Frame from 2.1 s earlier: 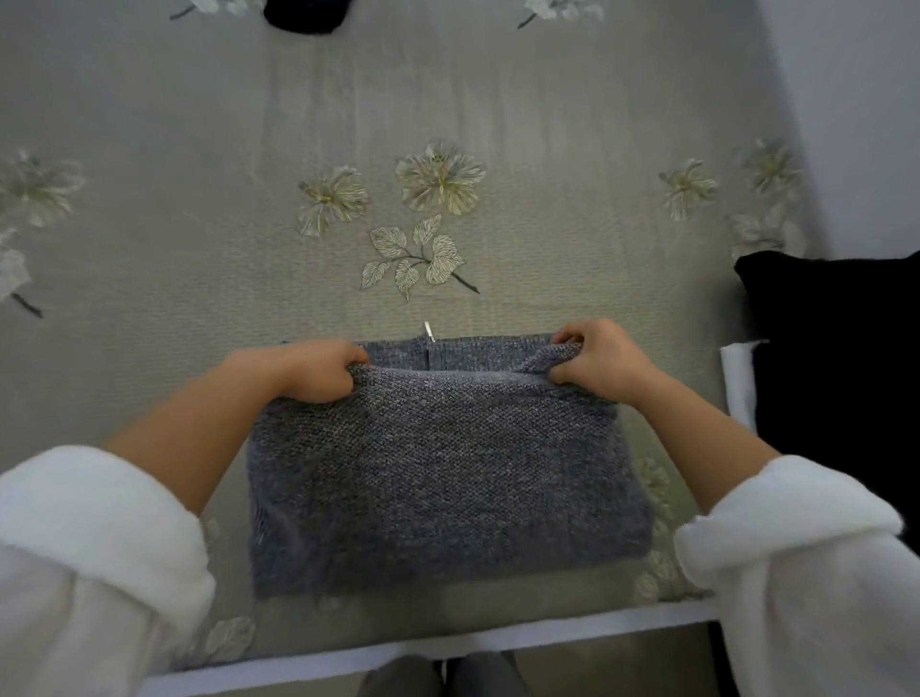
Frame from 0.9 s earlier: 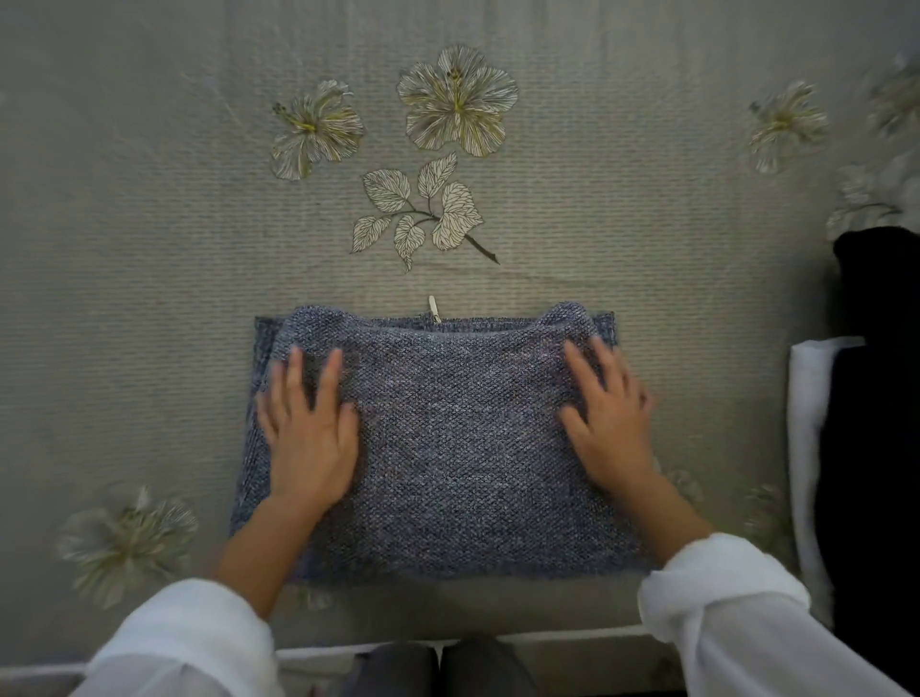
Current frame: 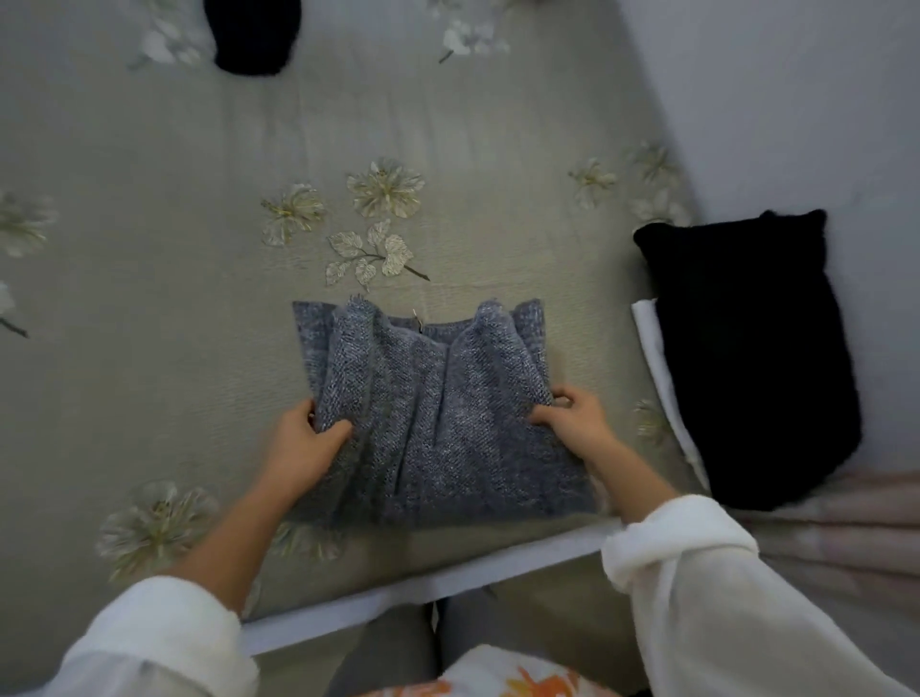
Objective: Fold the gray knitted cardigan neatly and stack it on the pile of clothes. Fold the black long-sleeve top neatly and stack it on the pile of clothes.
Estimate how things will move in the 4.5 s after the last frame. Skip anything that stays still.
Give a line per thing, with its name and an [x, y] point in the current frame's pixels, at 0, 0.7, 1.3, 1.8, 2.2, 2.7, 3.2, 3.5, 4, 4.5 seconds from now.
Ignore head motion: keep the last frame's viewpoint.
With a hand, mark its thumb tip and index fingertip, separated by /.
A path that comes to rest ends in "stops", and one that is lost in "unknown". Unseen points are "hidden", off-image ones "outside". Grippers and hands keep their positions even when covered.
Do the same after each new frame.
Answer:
gray knitted cardigan: [431, 417] [691, 401] [739, 347] [723, 339] [747, 320] stops
left hand: [347, 420]/[339, 412] [681, 300]/[673, 305] [788, 251]/[777, 217] [782, 342]/[772, 295] [760, 356]/[755, 312] [522, 427]/[498, 379] outside outside outside unknown
right hand: [528, 418]/[535, 403] [881, 497]/[869, 476] [847, 444]/[853, 444] [813, 412]/[867, 381] [809, 402]/[828, 388] [591, 438]/[600, 392] outside outside outside outside

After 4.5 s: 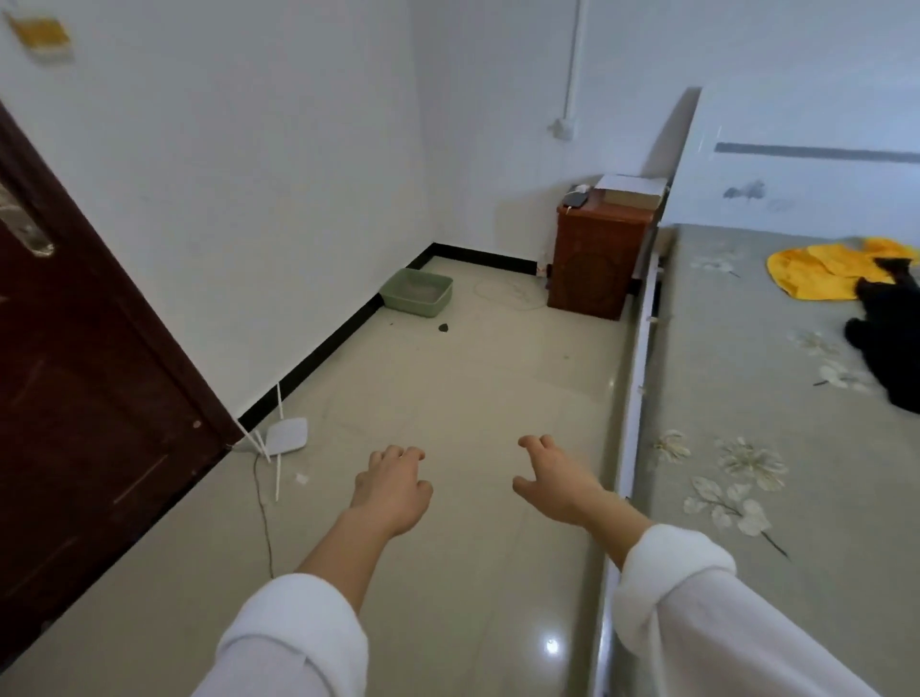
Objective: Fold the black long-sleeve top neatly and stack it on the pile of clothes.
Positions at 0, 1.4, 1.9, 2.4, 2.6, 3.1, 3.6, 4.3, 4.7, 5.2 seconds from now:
black long-sleeve top with tan trim: [894, 333] [894, 333] [894, 333] [894, 333] [894, 333] [885, 320] [868, 262] [865, 232] [880, 233] [848, 223]
left hand: [422, 473]/[420, 445] [659, 234]/[668, 233] [767, 273]/[778, 275] [809, 317]/[825, 314] [840, 328]/[861, 319] [818, 322]/[820, 327] [816, 230]/[820, 229] [815, 262]/[864, 260] [884, 211]/[870, 221] outside/[917, 177]
right hand: [512, 476]/[521, 438] [685, 261]/[709, 260] [791, 301]/[816, 311] [846, 342]/[871, 350] [866, 355]/[902, 357] [857, 352]/[853, 354] [899, 280]/[888, 285] outside outside [865, 211]/[865, 219]

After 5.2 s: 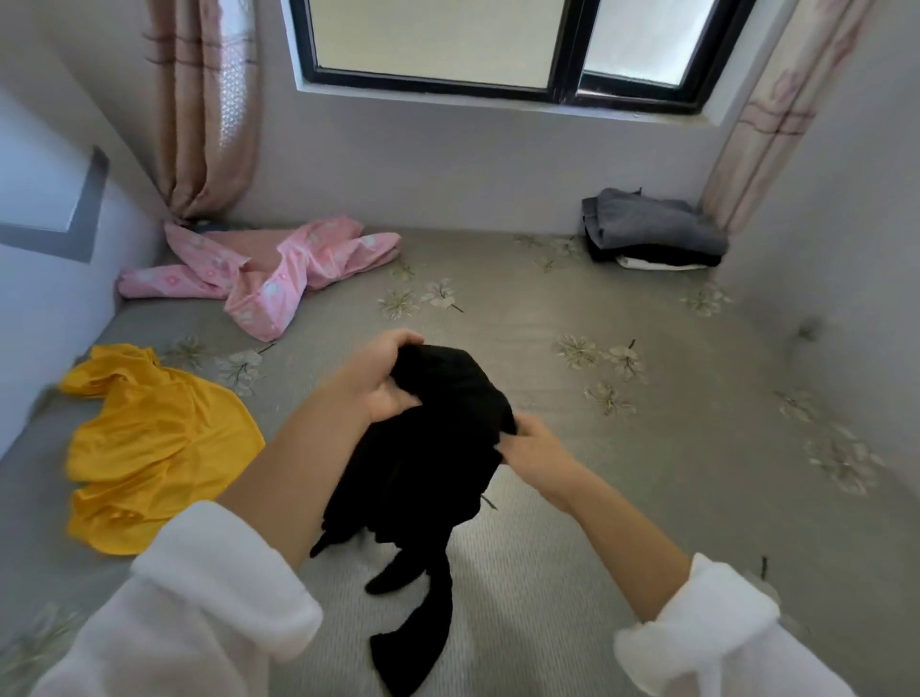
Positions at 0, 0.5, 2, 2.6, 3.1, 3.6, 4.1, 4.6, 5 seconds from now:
black long-sleeve top with tan trim: [424, 453] [460, 484] [452, 433] [453, 425] [457, 288] [450, 475] [453, 490] [460, 519] [454, 524]
left hand: [430, 342]/[434, 351] [403, 388]/[410, 393] [334, 288]/[359, 306] [303, 306]/[312, 300] [322, 234]/[330, 236] [354, 559]/[344, 515] [409, 580]/[373, 543] [430, 678]/[448, 667] [429, 573]/[434, 558]
right hand: [471, 434]/[467, 434] [499, 360]/[475, 371] [596, 420]/[570, 394] [611, 316]/[615, 319] [620, 278]/[617, 249] [591, 516]/[587, 478] [512, 539]/[528, 510] [560, 622]/[528, 615] [492, 565]/[482, 562]

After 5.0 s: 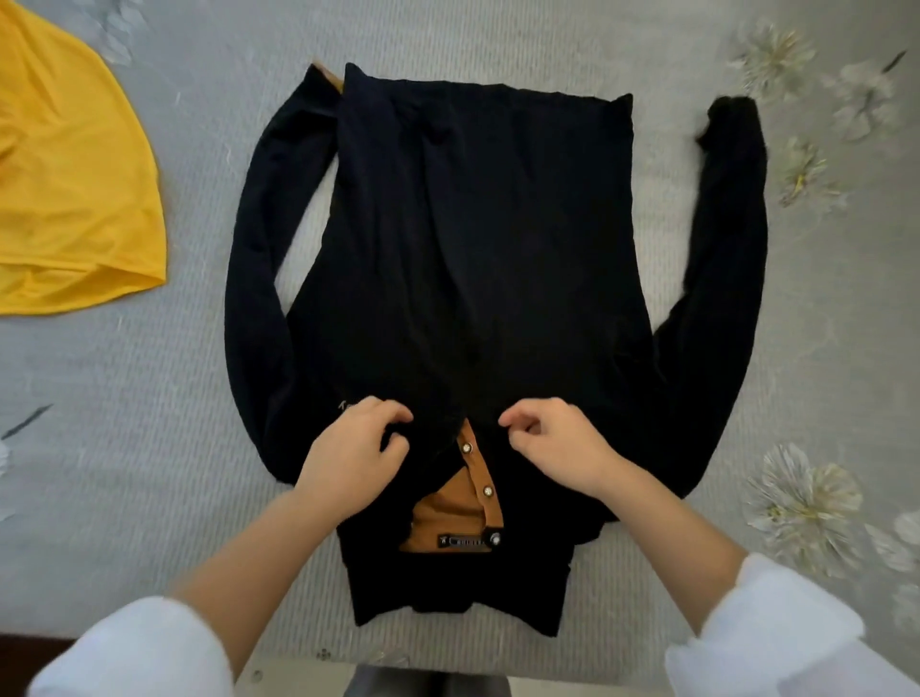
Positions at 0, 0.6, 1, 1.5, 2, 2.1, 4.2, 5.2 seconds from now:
black long-sleeve top with tan trim: [474, 338] [474, 338] [460, 325] [463, 314] [454, 321] [458, 320] [475, 332] [469, 319]
left hand: [402, 428]/[415, 405] [366, 115]/[363, 98] [371, 87]/[370, 89] [361, 64]/[359, 60] [495, 154]/[490, 116] [492, 151]/[484, 112] [657, 445]/[643, 394] [428, 256]/[443, 245]
right hand: [510, 433]/[494, 421] [568, 132]/[574, 113] [544, 115]/[548, 108] [605, 96]/[606, 85] [639, 119]/[635, 121] [674, 104]/[665, 105] [722, 105]/[696, 133] [521, 317]/[526, 270]

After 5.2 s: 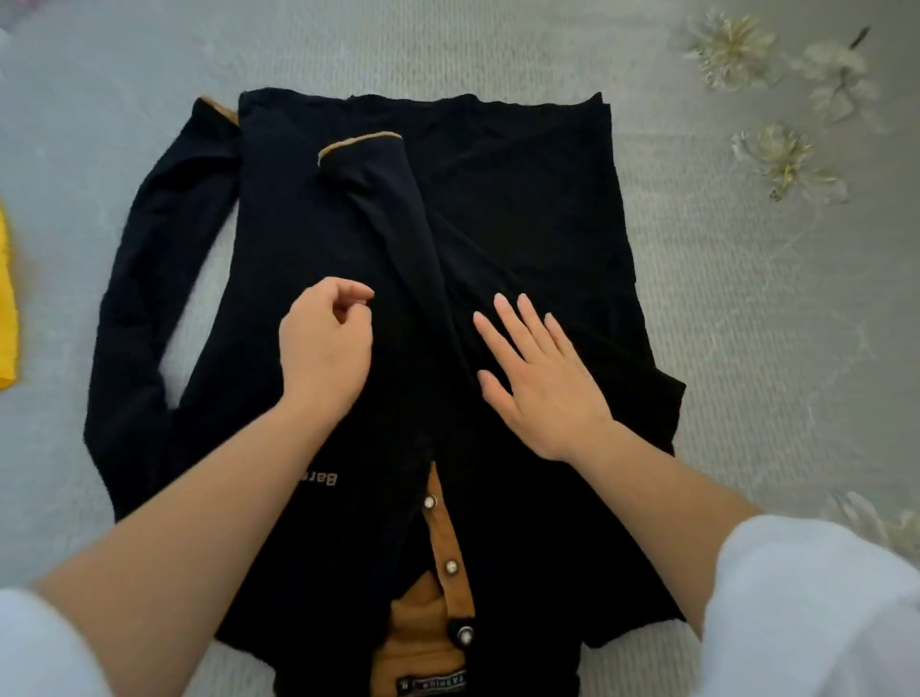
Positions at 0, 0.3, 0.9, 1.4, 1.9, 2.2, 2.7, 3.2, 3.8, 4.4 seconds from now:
black long-sleeve top with tan trim: [424, 374] [429, 377] [429, 370] [432, 364] [411, 380] [396, 389] [368, 379] [298, 378] [412, 376] [408, 378]
left hand: [352, 306]/[371, 290] [433, 210]/[397, 188] [312, 189]/[319, 181] [206, 278]/[204, 243] [58, 344]/[71, 371] outside [7, 438]/[15, 442] [46, 450]/[16, 424] [297, 453]/[300, 401] [312, 458]/[300, 398]
right hand: [483, 369]/[482, 308] [481, 371]/[486, 315] [483, 373]/[484, 317] [483, 372]/[484, 315] [236, 485]/[216, 415] [231, 500]/[210, 436] [115, 336]/[104, 286] [96, 150]/[59, 113] [504, 250]/[509, 235] [535, 199]/[533, 187]

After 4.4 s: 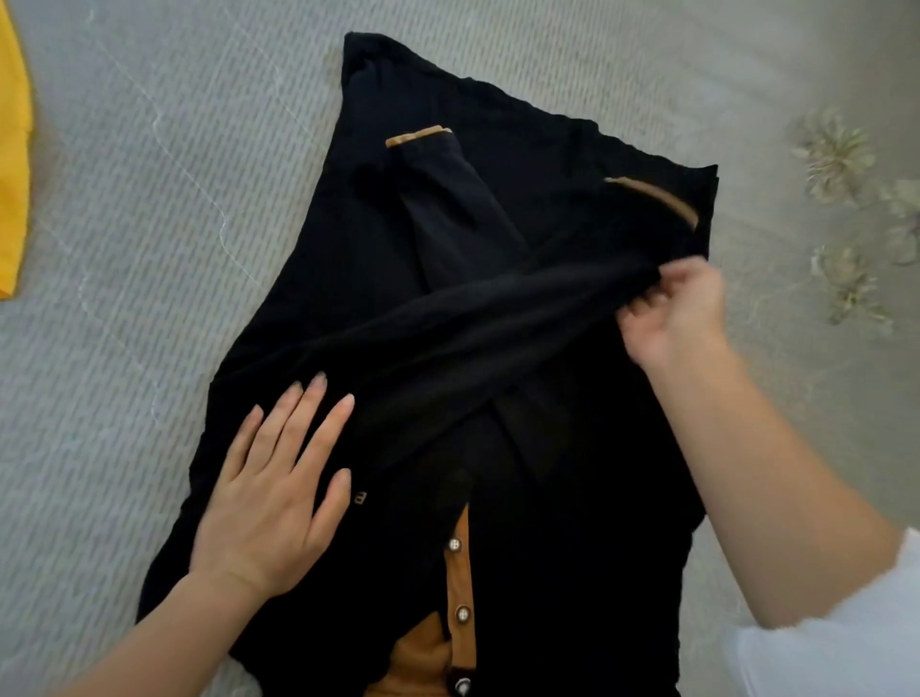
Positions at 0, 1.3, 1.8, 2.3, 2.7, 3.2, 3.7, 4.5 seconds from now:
black long-sleeve top with tan trim: [460, 410] [468, 429] [486, 445] outside [492, 644] [467, 515] [467, 515] [455, 503]
left hand: [344, 470]/[340, 399] outside/[348, 608] [334, 623]/[365, 598] outside [406, 562]/[387, 609] [336, 413]/[299, 351] [486, 595]/[456, 503] [659, 690]/[647, 596]
right hand: [643, 268]/[646, 257] outside/[567, 626] [577, 633]/[534, 585] outside [662, 609]/[660, 623] [647, 506]/[707, 462] [622, 531]/[631, 473] [668, 478]/[658, 453]

